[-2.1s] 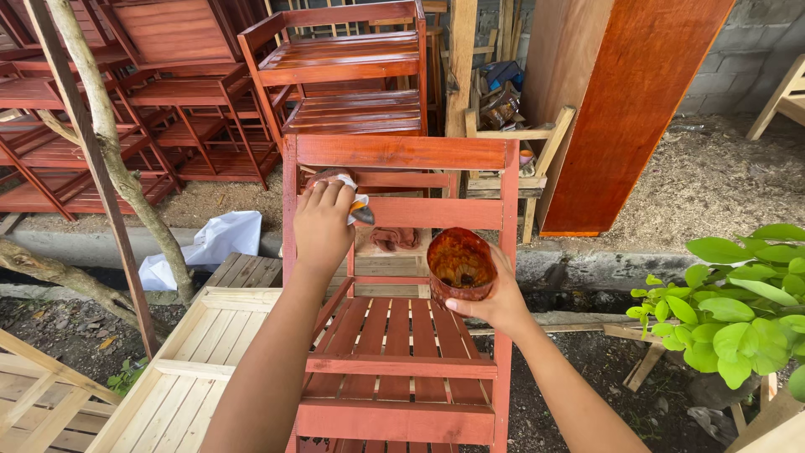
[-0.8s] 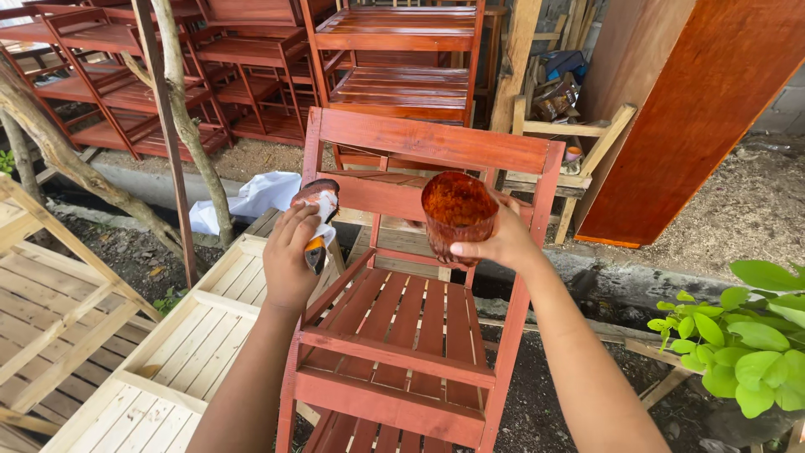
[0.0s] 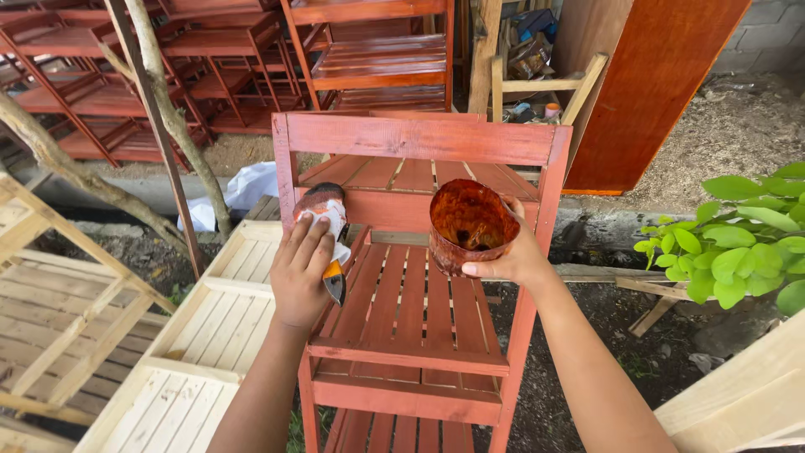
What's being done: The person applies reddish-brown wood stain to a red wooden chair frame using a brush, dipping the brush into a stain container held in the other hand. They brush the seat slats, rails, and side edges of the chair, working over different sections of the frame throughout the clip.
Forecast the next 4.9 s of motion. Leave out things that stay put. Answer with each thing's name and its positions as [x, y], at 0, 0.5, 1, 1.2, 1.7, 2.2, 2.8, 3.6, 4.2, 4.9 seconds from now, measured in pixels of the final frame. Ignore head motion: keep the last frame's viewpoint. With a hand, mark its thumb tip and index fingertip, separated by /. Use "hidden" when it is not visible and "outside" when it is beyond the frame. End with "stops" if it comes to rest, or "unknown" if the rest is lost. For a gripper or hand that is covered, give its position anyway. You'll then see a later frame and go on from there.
cloth-wrapped paintbrush with orange and black handle: [331, 242] [309, 275] [319, 224] [328, 213] [323, 184] [339, 193] [329, 206] [296, 176] [322, 202] [300, 170]
cut plastic stain container: [472, 228] [469, 232] [461, 247] [452, 264] [436, 257] [441, 268] [442, 260] [440, 246] [445, 248] [447, 248]
left hand: [339, 256]/[331, 235] [311, 290]/[308, 267] [318, 245]/[320, 216] [336, 227]/[334, 210] [327, 187]/[324, 185] [340, 201]/[335, 189] [327, 209]/[325, 197] [287, 195]/[280, 173] [320, 209]/[323, 204] [295, 182]/[289, 162]
right hand: [469, 270]/[478, 201] [474, 276]/[478, 207] [465, 300]/[461, 223] [457, 314]/[444, 239] [444, 301]/[428, 228] [453, 309]/[430, 244] [452, 303]/[431, 239] [444, 295]/[439, 222] [448, 297]/[441, 224] [454, 298]/[444, 227]

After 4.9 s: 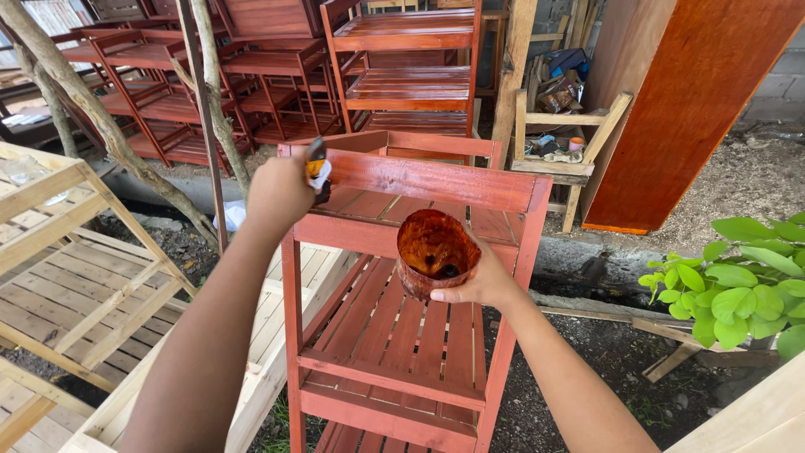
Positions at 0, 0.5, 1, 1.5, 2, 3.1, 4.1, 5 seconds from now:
cloth-wrapped paintbrush with orange and black handle: [317, 174] [296, 181] [312, 179] [354, 192] [426, 203] [444, 209] [440, 241] [469, 246]
cut plastic stain container: [436, 253] [469, 298] [468, 294] [471, 303] [509, 311] [523, 319] [596, 316] [559, 312]
left hand: [311, 184]/[309, 166] [310, 196]/[296, 173] [319, 201]/[311, 183] [359, 212]/[354, 200] [434, 224]/[426, 212] [455, 228]/[454, 202] [450, 230]/[442, 228] [463, 240]/[470, 239]
right hand: [437, 297]/[437, 234] [465, 343]/[469, 270] [465, 337]/[469, 265] [469, 347]/[470, 274] [503, 356]/[512, 280] [520, 366]/[525, 291] [597, 355]/[599, 303] [557, 355]/[559, 291]

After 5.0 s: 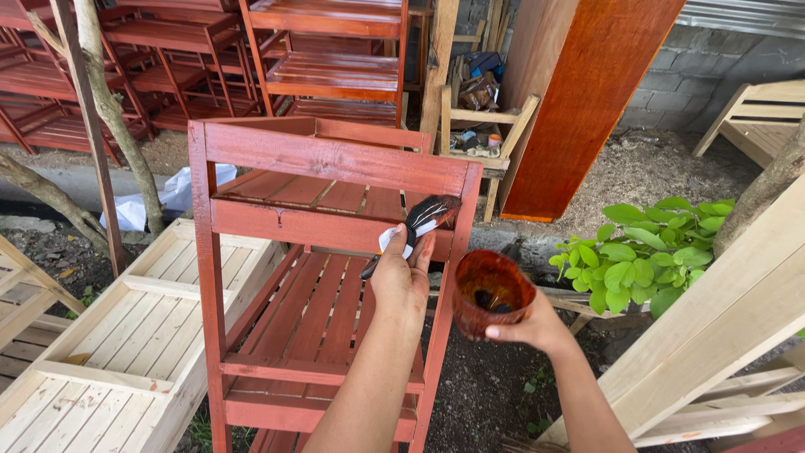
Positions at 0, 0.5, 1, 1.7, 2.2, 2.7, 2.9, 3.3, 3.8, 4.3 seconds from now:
cloth-wrapped paintbrush with orange and black handle: [406, 235] [411, 208] [398, 215] [269, 210] [239, 230] [254, 211] [254, 197] [298, 169] [410, 151] [279, 133]
cut plastic stain container: [491, 294] [470, 301] [468, 300] [447, 295] [443, 252] [438, 216] [434, 221] [447, 225] [475, 226] [436, 215]
left hand: [399, 229]/[406, 228] [417, 196]/[408, 205] [400, 207]/[398, 208] [228, 229]/[243, 217] [213, 237]/[228, 229] [242, 213]/[249, 208] [238, 200]/[250, 194] [310, 170]/[296, 163] [424, 152]/[413, 150] [288, 138]/[278, 131]
right hand: [490, 334]/[490, 274] [474, 340]/[469, 278] [470, 340]/[466, 273] [450, 330]/[463, 241] [445, 276]/[462, 213] [436, 235]/[443, 203] [432, 237]/[441, 206] [440, 244]/[454, 213] [464, 245]/[479, 218] [428, 236]/[440, 205]

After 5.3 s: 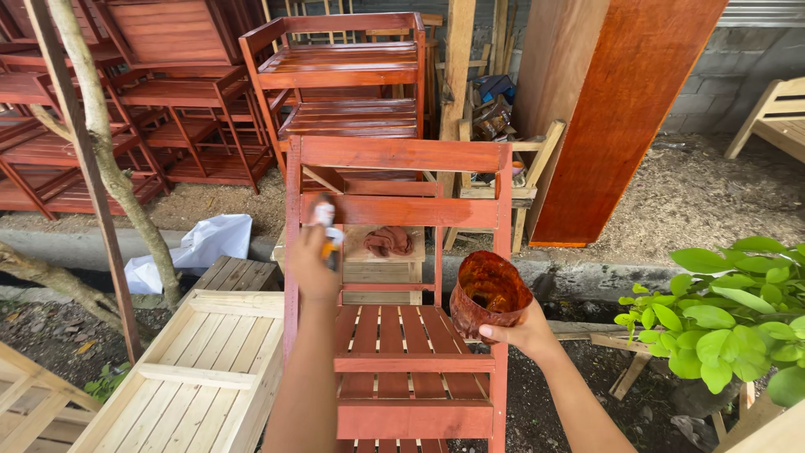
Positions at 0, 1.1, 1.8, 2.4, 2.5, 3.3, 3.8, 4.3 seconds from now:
cloth-wrapped paintbrush with orange and black handle: [327, 229] [403, 235] [467, 228] [475, 235] [468, 234] [371, 233] [280, 233] [416, 231]
cut plastic stain container: [489, 296] [535, 317] [493, 316] [535, 306] [544, 303] [533, 294] [490, 291] [498, 300]
left hand: [337, 246]/[324, 229] [416, 233]/[402, 221] [484, 228]/[472, 221] [488, 232]/[476, 223] [479, 230]/[468, 221] [382, 230]/[371, 224] [290, 235]/[278, 220] [421, 249]/[419, 222]
right hand: [484, 329]/[488, 283] [530, 346]/[546, 292] [500, 342]/[493, 295] [534, 333]/[534, 291] [543, 332]/[545, 290] [530, 325]/[531, 283] [490, 323]/[489, 279] [497, 333]/[497, 288]

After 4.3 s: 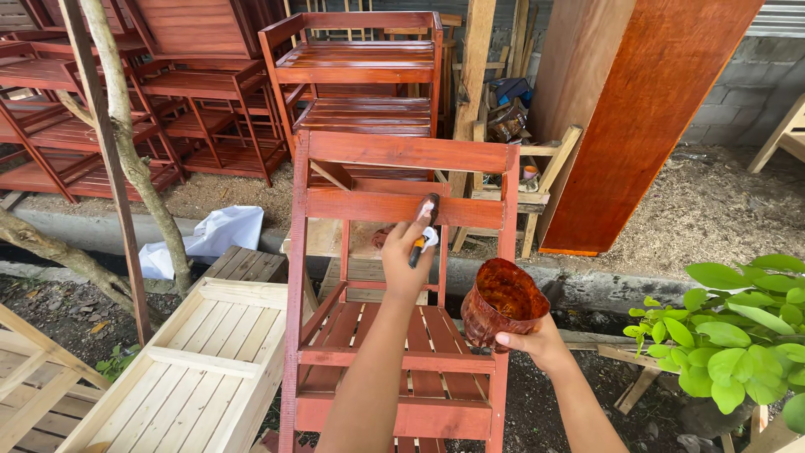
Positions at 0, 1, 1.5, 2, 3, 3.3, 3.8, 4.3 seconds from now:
cloth-wrapped paintbrush with orange and black handle: [424, 230] [262, 303] [335, 278] [328, 273] [330, 262] [327, 264] [318, 331] [323, 260]
cut plastic stain container: [503, 303] [477, 357] [443, 327] [420, 321] [388, 319] [394, 306] [391, 298] [411, 296]
left hand: [428, 249]/[428, 221] [283, 297]/[264, 288] [344, 283]/[344, 274] [336, 280]/[335, 268] [340, 264]/[340, 254] [337, 276]/[334, 263] [324, 333]/[322, 323] [329, 265]/[325, 261]
right hand: [501, 336]/[503, 292] [466, 393]/[476, 351] [427, 357]/[450, 309] [408, 351]/[426, 303] [381, 350]/[389, 305] [392, 338]/[392, 289] [392, 329]/[389, 283] [410, 327]/[408, 278]

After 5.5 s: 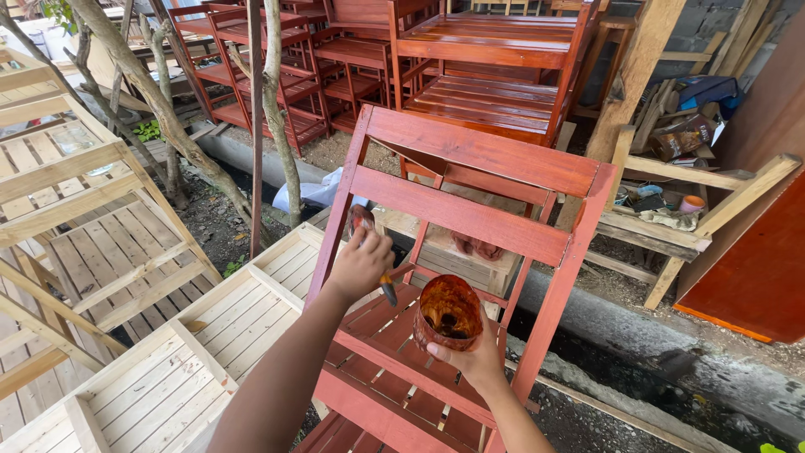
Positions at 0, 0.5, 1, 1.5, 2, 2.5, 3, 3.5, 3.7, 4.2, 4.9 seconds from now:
cloth-wrapped paintbrush with orange and black handle: [374, 254] [350, 287] [363, 310] [357, 301] [344, 256] [337, 287] [341, 278] [392, 291] [466, 320] [383, 289] [464, 342]
cut plastic stain container: [449, 313] [435, 319] [439, 326] [448, 320] [462, 323] [457, 330] [444, 353] [477, 451] outside outside outside
left hand: [380, 259]/[380, 251] [360, 292]/[360, 283] [371, 309]/[368, 307] [363, 301]/[360, 297] [341, 264]/[351, 253] [335, 291]/[338, 283] [336, 293]/[334, 286] [389, 306]/[384, 299] [469, 341]/[457, 332] [383, 309]/[374, 300] [477, 358]/[467, 356]
right hand: [431, 346]/[458, 294] [419, 354]/[442, 302] [425, 363]/[445, 308] [433, 353]/[450, 307] [445, 357]/[463, 308] [440, 368]/[461, 313] [428, 395]/[456, 330] outside/[490, 433] outside outside outside

